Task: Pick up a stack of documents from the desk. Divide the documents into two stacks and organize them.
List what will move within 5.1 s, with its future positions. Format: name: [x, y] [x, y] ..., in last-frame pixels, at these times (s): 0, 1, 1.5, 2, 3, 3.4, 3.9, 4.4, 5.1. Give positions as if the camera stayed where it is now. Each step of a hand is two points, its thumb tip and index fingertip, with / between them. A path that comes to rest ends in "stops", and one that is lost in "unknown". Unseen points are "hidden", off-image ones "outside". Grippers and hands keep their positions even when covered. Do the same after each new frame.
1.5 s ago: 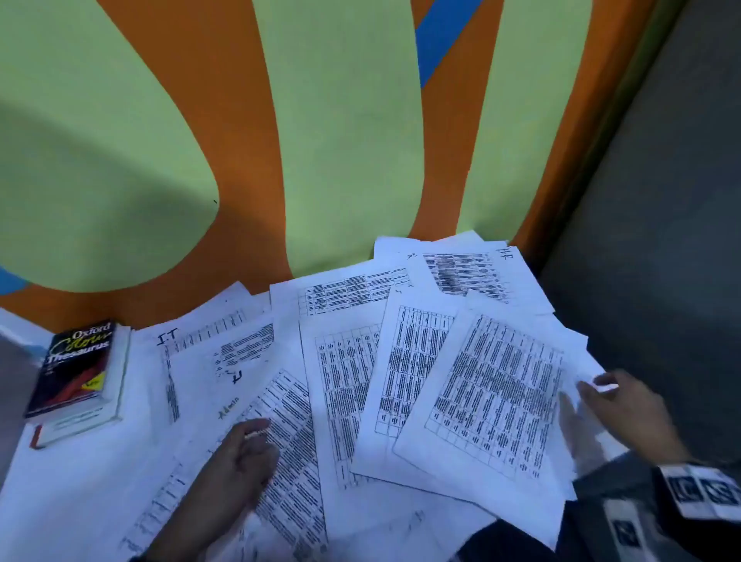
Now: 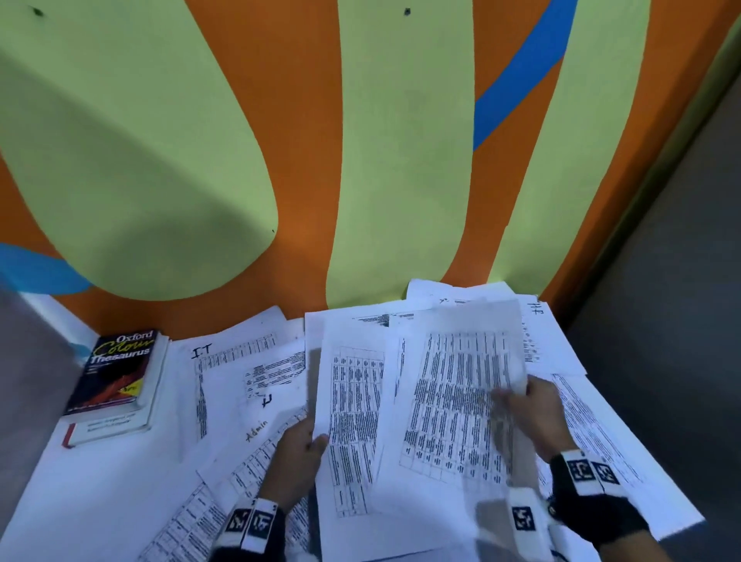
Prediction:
stack of printed documents: [423, 411] [357, 298] [346, 327] [324, 326] [112, 390] [82, 401] [43, 439] [10, 437] [102, 396]
second bunch of printed sheets: hidden hidden hidden hidden [369, 309] [337, 436] [331, 462] [292, 514] [454, 411]
left hand: [330, 432]/[335, 427] [280, 354]/[257, 329] [284, 351]/[247, 321] [278, 356]/[269, 380] [67, 424]/[81, 428] [22, 442]/[39, 453] outside outside [47, 432]/[65, 442]
right hand: [494, 391]/[499, 398] [405, 322]/[415, 300] [390, 329]/[410, 292] [378, 309]/[377, 294] [403, 321]/[407, 327] [274, 502]/[312, 499] [359, 408]/[368, 409] [333, 458]/[343, 444] [490, 404]/[513, 397]

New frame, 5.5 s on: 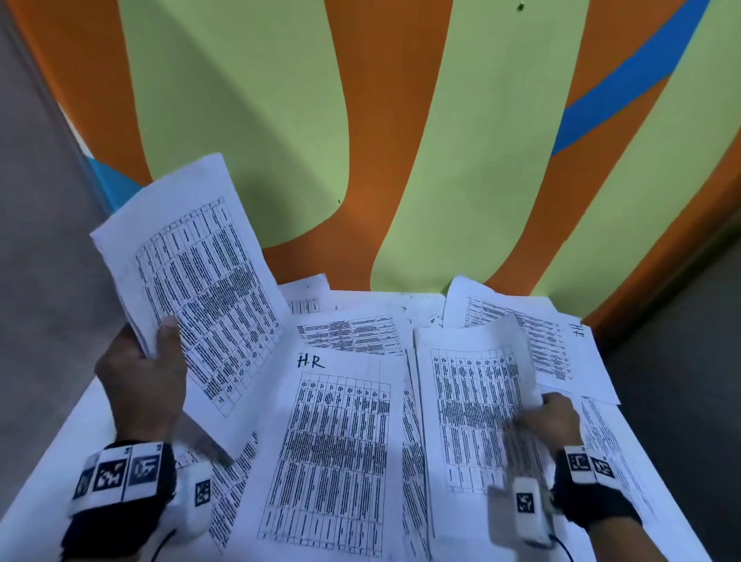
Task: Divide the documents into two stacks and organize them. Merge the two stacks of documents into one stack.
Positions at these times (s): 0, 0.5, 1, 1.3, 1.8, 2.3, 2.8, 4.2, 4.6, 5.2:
stack of printed documents: [203, 301] [189, 303] [153, 319] [156, 326] [219, 308] [374, 282] [390, 302] [418, 315] [411, 298] [254, 267]
second bunch of printed sheets: [477, 417] [478, 362] [334, 423] [337, 412] [360, 315] hidden hidden hidden hidden hidden
left hand: [169, 318]/[170, 333] [150, 317]/[150, 322] [113, 342]/[119, 371] [106, 343]/[115, 376] [237, 310]/[245, 325] [326, 303]/[314, 307] [317, 294]/[315, 282] [361, 308]/[351, 297] [365, 289]/[352, 282] [208, 265]/[155, 253]
right hand: [515, 425]/[528, 418] [528, 355]/[513, 341] [377, 412]/[387, 413] [375, 403]/[394, 385] [404, 278]/[406, 277] [431, 289]/[449, 274] [440, 305]/[461, 278] [476, 299]/[506, 268] [474, 285]/[474, 280] [436, 439]/[472, 393]

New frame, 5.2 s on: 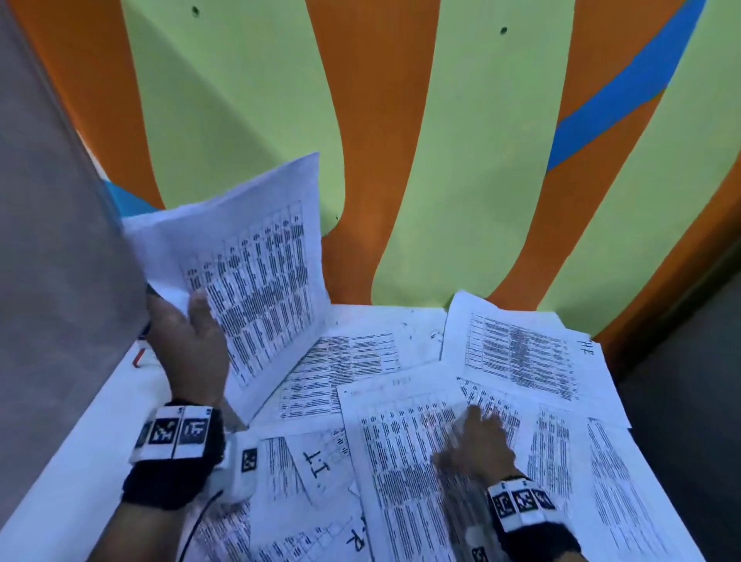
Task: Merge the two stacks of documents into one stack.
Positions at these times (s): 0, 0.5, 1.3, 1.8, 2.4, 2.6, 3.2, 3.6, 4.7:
stack of printed documents: [243, 284] [146, 287] [33, 290] [90, 281] [152, 271] [143, 277] [136, 284] [112, 293] [83, 313]
third bunch of printed sheets: [411, 469] [412, 415] [321, 367] [404, 257] [390, 377] [373, 351] [353, 368] [348, 377] [312, 412]
left hand: [197, 283]/[150, 272] [84, 309]/[40, 301] outside unknown
right hand: [429, 460]/[469, 413] [434, 352]/[444, 347] [346, 327]/[337, 314] [476, 234]/[481, 244] [435, 348]/[440, 337] [432, 322]/[434, 325] [398, 326]/[403, 330] [376, 340]/[371, 325] [320, 352]/[301, 347]

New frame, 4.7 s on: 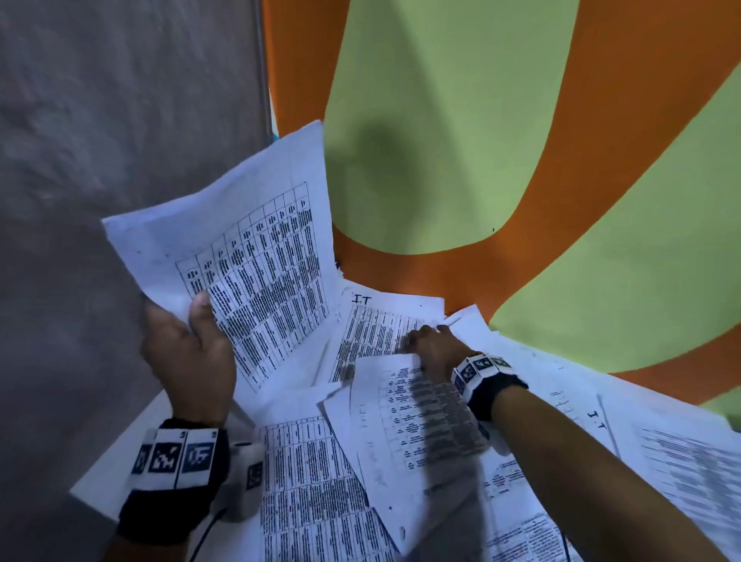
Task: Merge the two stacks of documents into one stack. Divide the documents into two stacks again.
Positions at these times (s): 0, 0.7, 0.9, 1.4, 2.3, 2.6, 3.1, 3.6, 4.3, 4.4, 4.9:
stack of printed documents: [243, 272] [311, 260] [443, 316] [507, 335] [514, 344] [497, 345] [425, 307] [437, 311] [456, 276] [470, 279] [482, 308]
third bunch of printed sheets: [417, 440] [458, 266] hidden hidden hidden hidden hidden hidden hidden hidden hidden
printed sheets marked HR: hidden hidden hidden hidden hidden hidden outside outside [657, 474] outside [678, 491]
left hand: [203, 285]/[177, 299] [315, 254]/[309, 246] [379, 278]/[394, 259] [449, 322]/[427, 273] [449, 303]/[422, 270] [458, 333]/[441, 311] [404, 302]/[395, 313] [409, 306]/[397, 299] [419, 277]/[408, 292] [429, 279]/[412, 302] [447, 303]/[438, 312]
right hand: [427, 366]/[406, 352] [521, 252]/[564, 279] [511, 297]/[527, 313] [571, 339]/[609, 308] [594, 347]/[597, 346] [564, 368]/[577, 341] [550, 532]/[514, 502] [529, 522]/[513, 502] outside outside [689, 443]/[684, 402]

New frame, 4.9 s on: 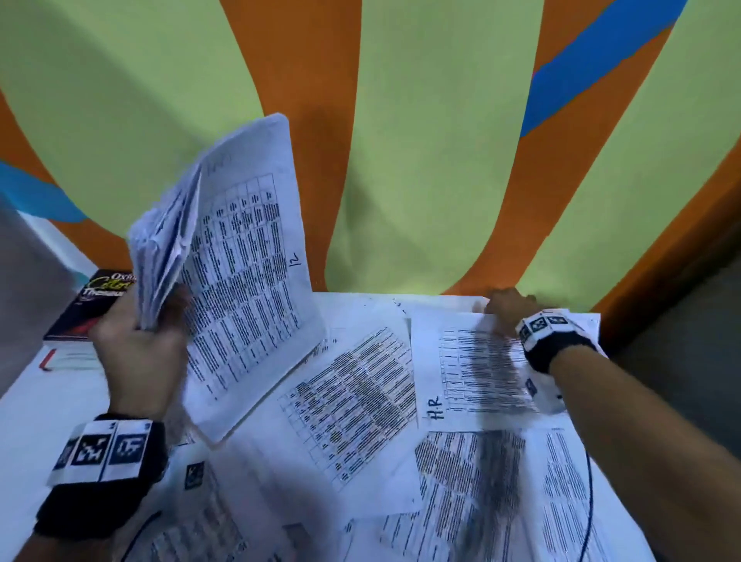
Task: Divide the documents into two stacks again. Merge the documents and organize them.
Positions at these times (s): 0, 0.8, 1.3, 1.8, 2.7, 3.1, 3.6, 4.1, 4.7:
stack of printed documents: [232, 278] [166, 282] [2, 316] outside outside outside outside [214, 360] [262, 359]
printed sheets marked HR: [492, 371] [479, 309] [348, 437] [311, 350] [167, 511] [159, 504] [159, 363] hidden hidden
left hand: [176, 287]/[183, 297] [102, 308]/[108, 337] outside outside outside outside outside [3, 330]/[113, 323] [194, 346]/[162, 330]
right hand: [491, 329]/[486, 297] [494, 267]/[481, 265] [329, 376]/[308, 368] [335, 297]/[340, 299] [199, 473]/[219, 418] [192, 468]/[211, 447] [228, 347]/[227, 325] [302, 329]/[302, 305] [328, 345]/[364, 293]

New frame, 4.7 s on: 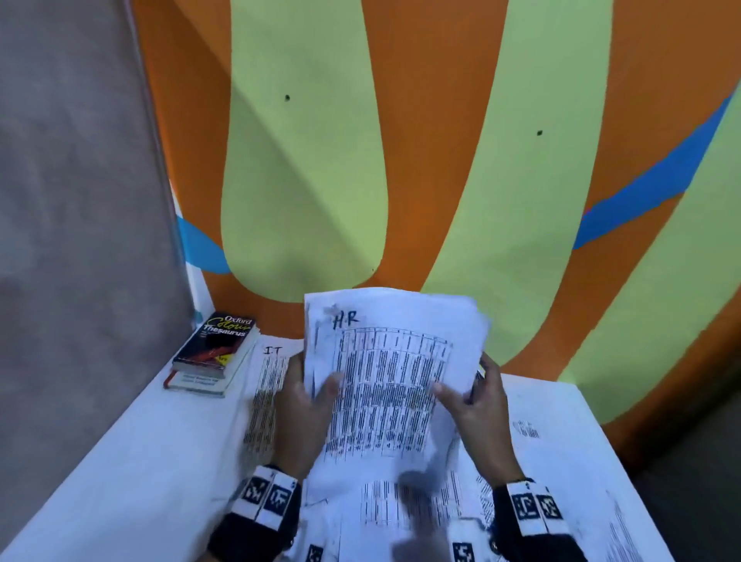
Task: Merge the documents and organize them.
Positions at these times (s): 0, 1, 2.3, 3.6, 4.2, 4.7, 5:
stack of printed documents: [388, 388] [393, 366] [303, 347] [322, 350] [272, 328] [192, 341] [193, 335]
small bunch of printed sheets: [405, 504] [405, 504] [453, 468] [521, 518] [483, 399] [405, 420] [412, 378]
left hand: [345, 369]/[329, 353] [342, 351]/[331, 337] [282, 343]/[271, 363] [303, 345]/[294, 360] [249, 328]/[241, 335] [167, 348]/[159, 358] [181, 338]/[155, 356]
right hand: [434, 386]/[463, 350] [456, 359]/[455, 354] [494, 470]/[502, 489] [568, 533]/[576, 543] [490, 436]/[483, 439] [432, 443]/[440, 451] [450, 387]/[469, 372]

